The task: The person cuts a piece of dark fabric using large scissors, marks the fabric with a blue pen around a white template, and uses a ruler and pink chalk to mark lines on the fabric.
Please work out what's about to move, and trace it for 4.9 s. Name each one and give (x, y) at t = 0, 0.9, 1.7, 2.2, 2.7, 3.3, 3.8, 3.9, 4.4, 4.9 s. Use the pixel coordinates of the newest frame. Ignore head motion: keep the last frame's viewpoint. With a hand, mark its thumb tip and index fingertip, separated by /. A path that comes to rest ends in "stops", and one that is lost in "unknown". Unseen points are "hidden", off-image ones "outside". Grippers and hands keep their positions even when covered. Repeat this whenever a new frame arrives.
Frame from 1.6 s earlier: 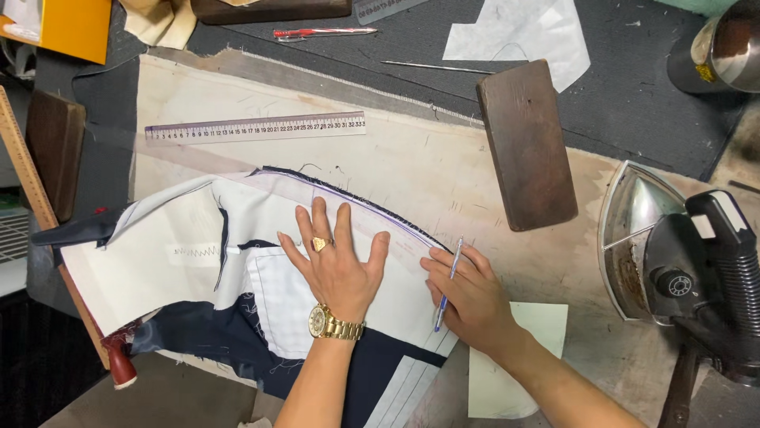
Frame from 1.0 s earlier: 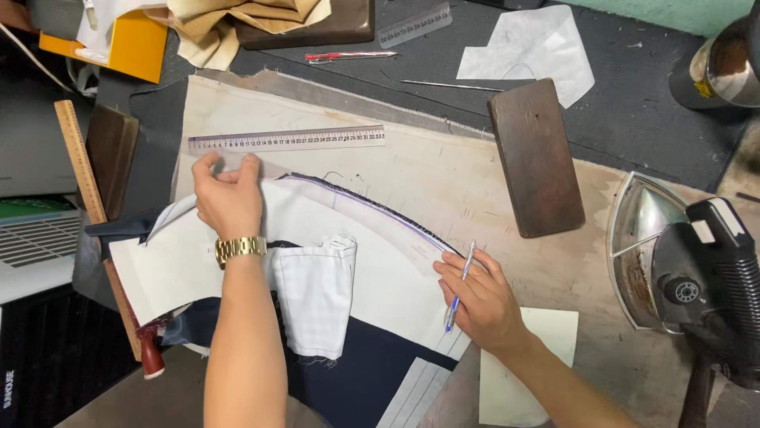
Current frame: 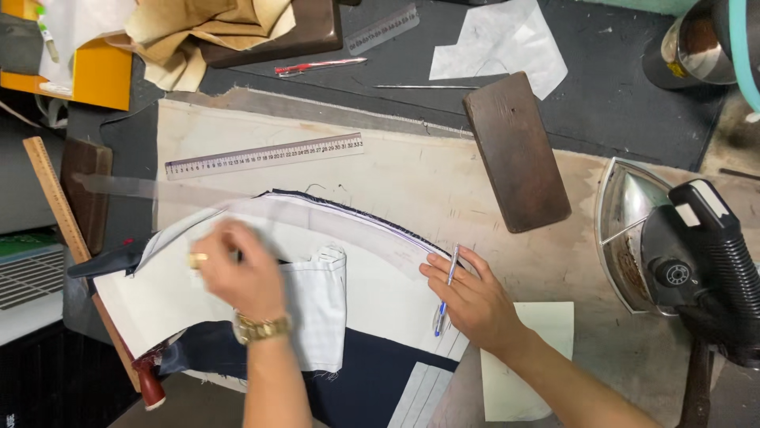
left hand: (232, 224)/(233, 220) (396, 261)/(395, 239) (396, 262)/(397, 241) (396, 262)/(397, 240) (396, 261)/(398, 238) (396, 262)/(397, 239) (396, 262)/(397, 239) (396, 262)/(397, 239) (396, 262)/(397, 240) (417, 260)/(388, 239)

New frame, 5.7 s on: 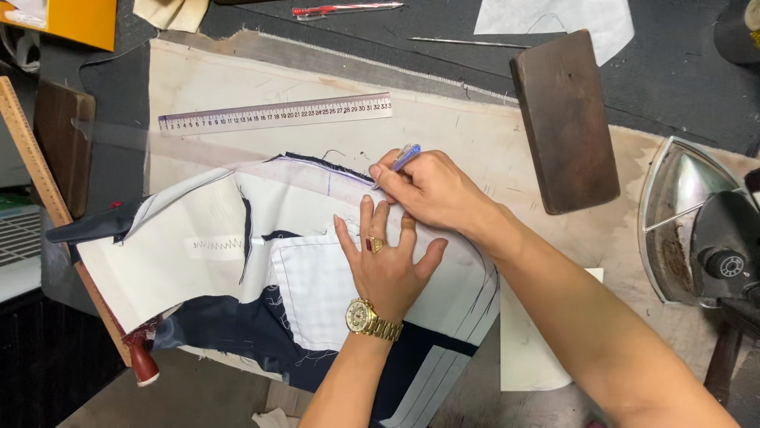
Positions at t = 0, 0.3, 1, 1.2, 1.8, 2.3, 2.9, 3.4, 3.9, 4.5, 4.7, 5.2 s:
navy and white jacket panel: (303, 285) (303, 285) (303, 285) (303, 285) (303, 285) (303, 285) (303, 285) (303, 285) (303, 285) (303, 285) (301, 281) (228, 247)
blue pen: (398, 165) (396, 162) (392, 163) (397, 171) (425, 189) (446, 194) (428, 183) (364, 167) (584, 316) (463, 407) (446, 393) (350, 397)
transparent curved ruler: (303, 176) (303, 177) (295, 176) (295, 175) (299, 177) (298, 176) (298, 176) (297, 176) (302, 176) (291, 83) stops
left hand: (443, 237)/(410, 217) (442, 236)/(409, 216) (441, 236)/(412, 216) (441, 236)/(413, 217) (441, 238)/(413, 218) (440, 236)/(412, 215) (441, 237)/(412, 216) (442, 235)/(412, 221) (421, 233)/(408, 206) (224, 189)/(210, 163) (203, 214)/(176, 179) (160, 102)/(162, 71)
right hand: (378, 170)/(376, 184) (377, 167)/(380, 184) (374, 178)/(400, 196) (382, 187)/(407, 201) (406, 197)/(422, 206) (428, 205)/(446, 214) (414, 200)/(424, 208) (355, 184)/(372, 190) (554, 293)/(537, 287) (449, 372)/(457, 361) (435, 366)/(440, 354) (348, 373)/(345, 360)

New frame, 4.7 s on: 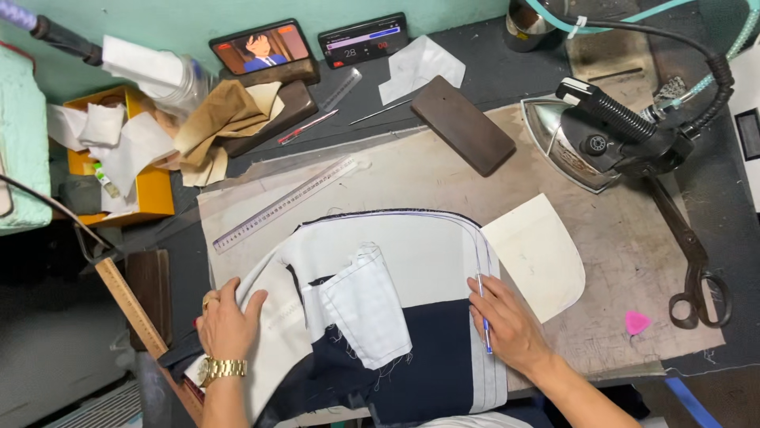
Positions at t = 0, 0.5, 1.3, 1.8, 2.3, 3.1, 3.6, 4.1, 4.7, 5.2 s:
navy and white jacket panel: (350, 315) (289, 303) (304, 305) (298, 299) stops
blue pen: (484, 315) (415, 348) (450, 318) (449, 306) (446, 281) (593, 279) (417, 311) (283, 144) stops
white paper template: (537, 257) (537, 257) (537, 257) (537, 257) (537, 257) (537, 257) (537, 257) (423, 203) (407, 248) outside
left hand: (262, 292)/(235, 279) (222, 216)/(219, 198) (405, 312)/(402, 307) (428, 309)/(419, 306) (439, 326)/(436, 318) (381, 372)/(386, 363) (414, 328)/(418, 322) (327, 177)/(328, 167) (367, 251)/(369, 240) outside
right hand: (471, 308)/(468, 296) (410, 339)/(404, 330) (436, 318)/(425, 307) (436, 302)/(425, 293) (449, 274)/(431, 266) (596, 282)/(589, 254) (504, 321)/(509, 297) (444, 248)/(446, 225) (451, 256)/(459, 227) (467, 280)/(473, 261)

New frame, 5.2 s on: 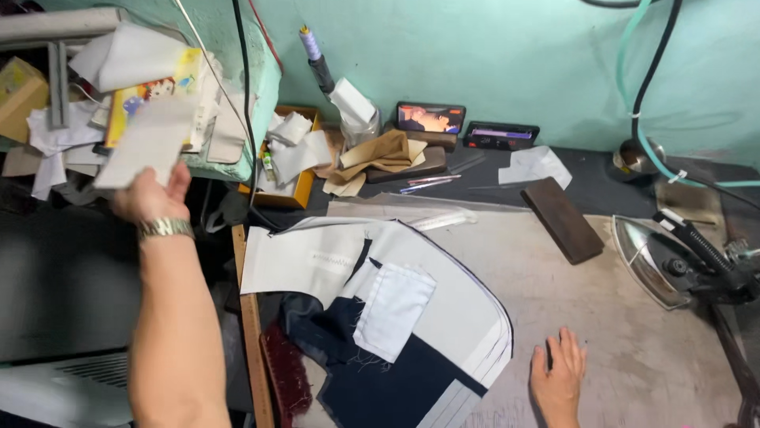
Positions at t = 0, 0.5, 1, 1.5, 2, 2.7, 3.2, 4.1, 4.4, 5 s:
navy and white jacket panel: (382, 315) (382, 315) (384, 315) (402, 317) (461, 343) (498, 272) (492, 281) stops
long wooden ruler: (253, 333) (253, 333) (253, 333) (253, 333) (253, 333) (253, 333) (253, 333) (253, 333) (253, 333) (253, 309)
left hand: (158, 174)/(139, 167) (179, 203)/(196, 211) (384, 318)/(367, 304) (401, 342)/(400, 335) (412, 261)/(424, 226) (479, 253)/(491, 239) (477, 353)/(476, 326) (399, 300)/(399, 287) (325, 291)/(328, 283) (308, 270)/(303, 258)
right hand: (537, 353)/(545, 338) (525, 351)/(540, 346) (502, 316)/(519, 305) (507, 313)/(508, 299) (559, 346)/(571, 331) (577, 319)/(597, 309) (519, 356)/(523, 333) (564, 348)/(577, 326) outside/(681, 424) outside

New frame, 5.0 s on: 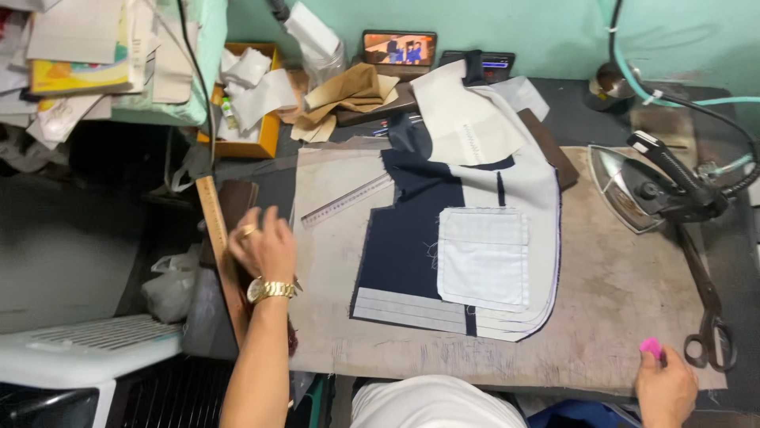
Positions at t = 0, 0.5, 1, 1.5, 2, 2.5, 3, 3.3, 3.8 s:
long wooden ruler: (226, 267) (228, 292) (479, 364) (493, 374) (493, 375) (493, 376) (498, 367) stops
pink tailor's chalk: (651, 347) (637, 320) (562, 299) (550, 304) (544, 285) (530, 288) (538, 277) stops
left hand: (279, 224)/(272, 211) (243, 303)/(228, 281) (488, 364)/(478, 341) (505, 367)/(493, 348) (506, 370)/(493, 350) (504, 369)/(492, 350) (508, 360)/(497, 343) stops
right hand: (644, 347)/(654, 346) (624, 322)/(624, 316) (543, 308)/(537, 300) (536, 314)/(531, 310) (533, 292)/(528, 284) (520, 294)/(514, 289) (530, 281)/(523, 274) (526, 280)/(518, 273) (524, 281)/(516, 275)

